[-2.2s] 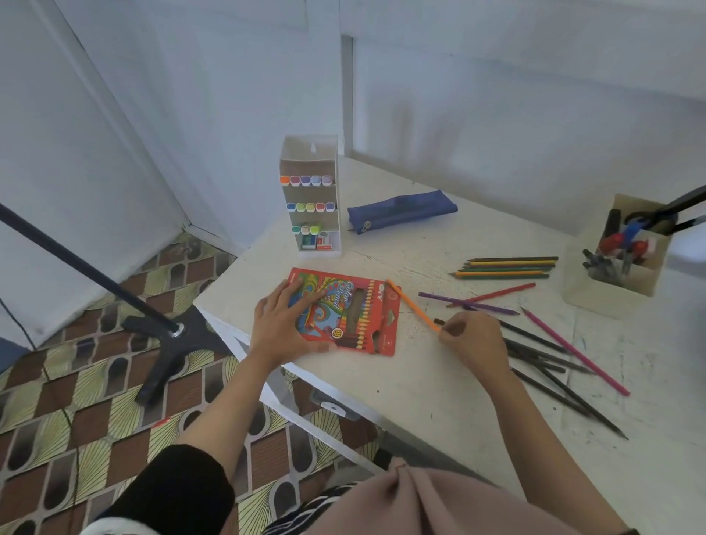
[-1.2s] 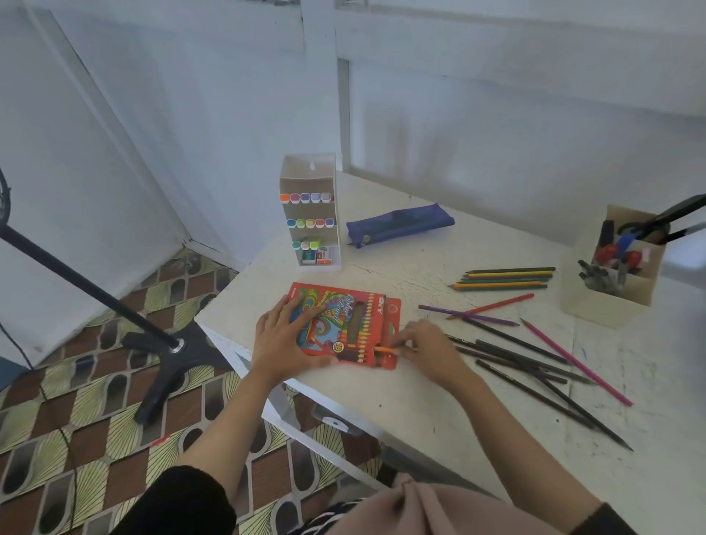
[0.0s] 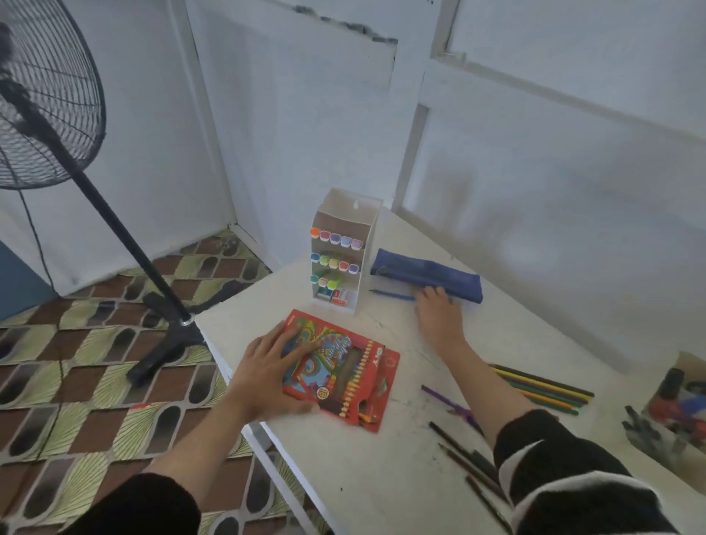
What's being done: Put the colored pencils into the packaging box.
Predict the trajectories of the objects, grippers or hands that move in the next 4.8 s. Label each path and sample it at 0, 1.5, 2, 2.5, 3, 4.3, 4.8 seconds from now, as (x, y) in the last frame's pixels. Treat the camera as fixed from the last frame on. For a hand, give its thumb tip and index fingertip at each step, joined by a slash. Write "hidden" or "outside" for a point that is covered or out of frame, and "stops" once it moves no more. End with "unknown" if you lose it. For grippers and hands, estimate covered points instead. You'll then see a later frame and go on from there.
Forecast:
red colored pencil box: (336, 368) (342, 383) stops
blue pencil: (413, 298) (376, 449) (364, 444) hidden hidden hidden hidden
dark brown pencil: (494, 512) (494, 512) (494, 512) outside outside (358, 434) (370, 436)
left hand: (318, 402)/(317, 337) (314, 412)/(341, 350) stops
right hand: (426, 304)/(421, 290) (393, 463)/(387, 448) (361, 445)/(364, 440) outside outside (369, 439)/(363, 426) (371, 431)/(372, 423)

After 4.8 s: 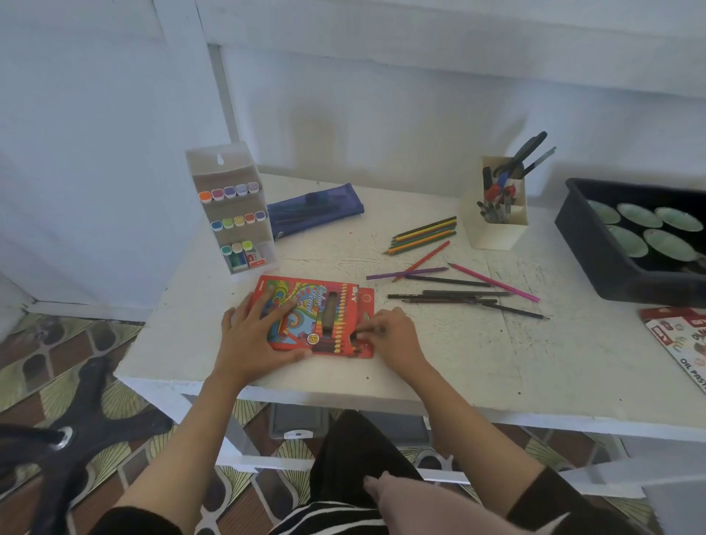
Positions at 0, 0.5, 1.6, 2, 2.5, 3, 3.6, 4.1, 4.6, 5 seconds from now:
dark pencil: (505, 308) (505, 308) (515, 311) (458, 290) (402, 327) (360, 329) (359, 329) hidden hidden hidden
brown pencil: (450, 301) (450, 301) (450, 301) (450, 301) (450, 301) (450, 301) (450, 301) (447, 301) (449, 305) (441, 290)
right hand: (357, 331)/(353, 326) (354, 338)/(351, 333) (526, 314)/(520, 309) (494, 306)/(484, 308) (426, 326)/(422, 326) (358, 329)/(359, 322) (360, 331)/(354, 327) (436, 302)/(433, 298) (432, 305)/(432, 303) (436, 273)/(439, 252)

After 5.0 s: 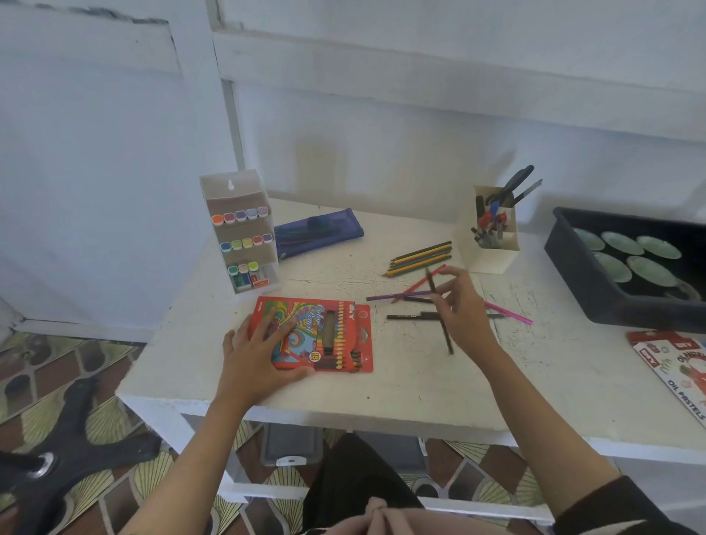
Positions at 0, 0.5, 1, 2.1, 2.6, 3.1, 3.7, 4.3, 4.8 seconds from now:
brown pencil: (439, 311) (403, 320) (363, 344) hidden hidden hidden hidden hidden hidden
pink pencil: (492, 307) (492, 307) (492, 307) (474, 296) (465, 256) (408, 308) (379, 323) (362, 334) hidden
right hand: (434, 295)/(437, 275) (443, 304)/(436, 299) (362, 344)/(358, 334) (471, 287)/(471, 289) (459, 259)/(461, 250) (429, 298)/(446, 286) (408, 319)/(412, 314) (362, 334)/(357, 330) (354, 337)/(354, 333)

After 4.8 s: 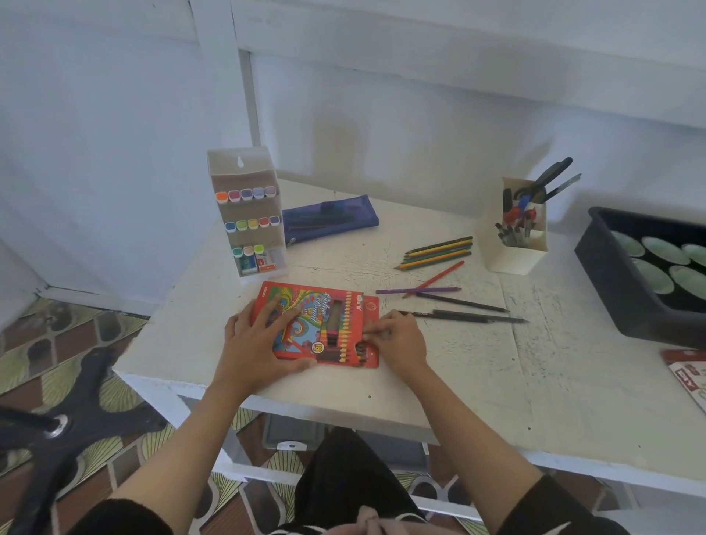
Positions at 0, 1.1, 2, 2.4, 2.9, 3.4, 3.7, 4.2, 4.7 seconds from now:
black pencil: (442, 317) (438, 317) (371, 333) (369, 333) (364, 326) hidden hidden hidden hidden
gray pencil: (480, 315) (480, 315) (480, 315) (480, 315) (480, 315) (479, 315) (481, 314) (454, 319) (386, 322)
right hand: (360, 331)/(360, 327) (468, 327)/(464, 323) (375, 333)/(374, 329) (383, 336)/(381, 330) (360, 325)/(361, 322) (482, 322)/(467, 308) (515, 325)/(508, 314) (489, 325)/(483, 321) (415, 326)/(406, 322)

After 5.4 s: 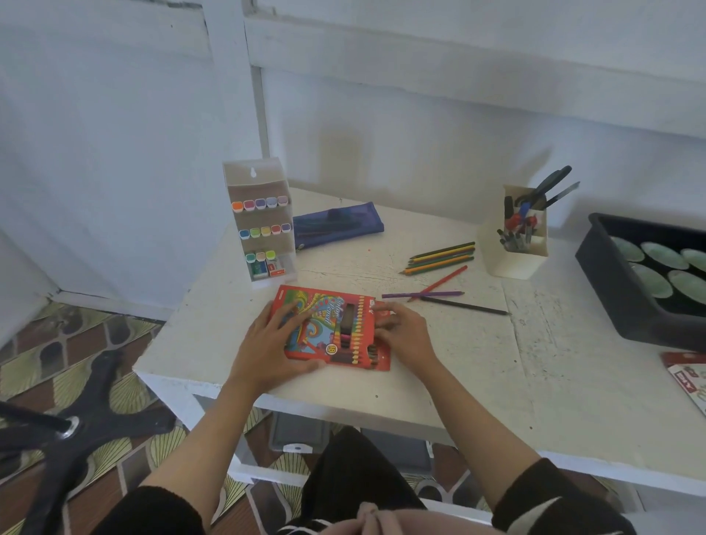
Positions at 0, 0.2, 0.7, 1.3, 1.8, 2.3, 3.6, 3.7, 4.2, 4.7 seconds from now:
dark violet pencil: (464, 306) (464, 306) (464, 306) (465, 310) (442, 322) (395, 324) hidden hidden hidden hidden
purple pencil: (422, 295) (422, 295) (422, 295) (422, 295) (422, 295) (422, 295) (425, 305) (427, 305) (429, 322) (402, 325)
right hand: (372, 332)/(371, 311) (372, 334)/(379, 319) (380, 328)/(376, 324) (503, 322)/(497, 316) (484, 335)/(478, 329) (427, 326)/(421, 321) (450, 309)/(435, 290) (464, 310)/(449, 293) (460, 321)/(454, 318) (429, 330)/(414, 313)

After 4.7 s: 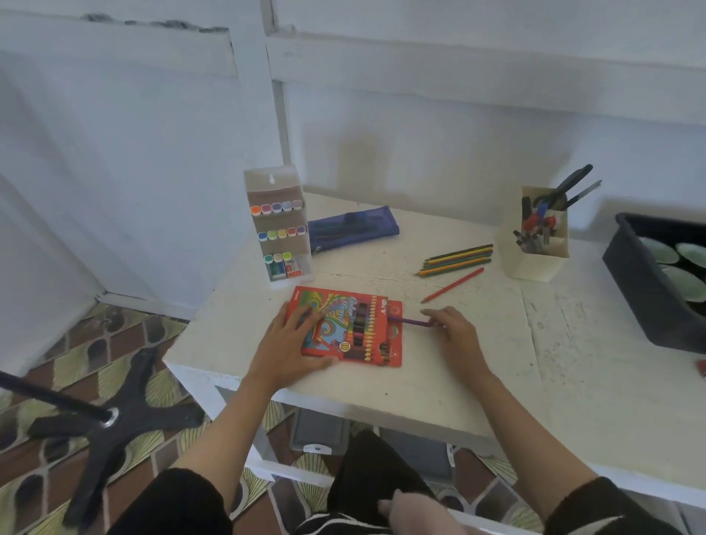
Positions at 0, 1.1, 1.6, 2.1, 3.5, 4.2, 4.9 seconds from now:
red colored pencil box: (344, 327) (362, 319) (364, 318) (366, 319) (378, 319) stops
dark green pencil: (458, 253) (458, 253) (458, 253) (458, 253) (458, 253) (463, 266) (462, 255)
yellow and green pencil pair: (452, 267) (452, 267) (452, 267) (452, 267) (452, 267) (462, 281) (505, 300)
left hand: (337, 353)/(321, 308) (363, 330)/(342, 306) (355, 323)/(332, 301) (356, 324)/(335, 301) (363, 321)/(346, 304) stops
right hand: (441, 331)/(426, 314) (417, 313)/(410, 304) (437, 304)/(427, 301) (454, 279)/(452, 274) (434, 303)/(431, 298) (444, 269)/(440, 265) (461, 251)/(458, 247)

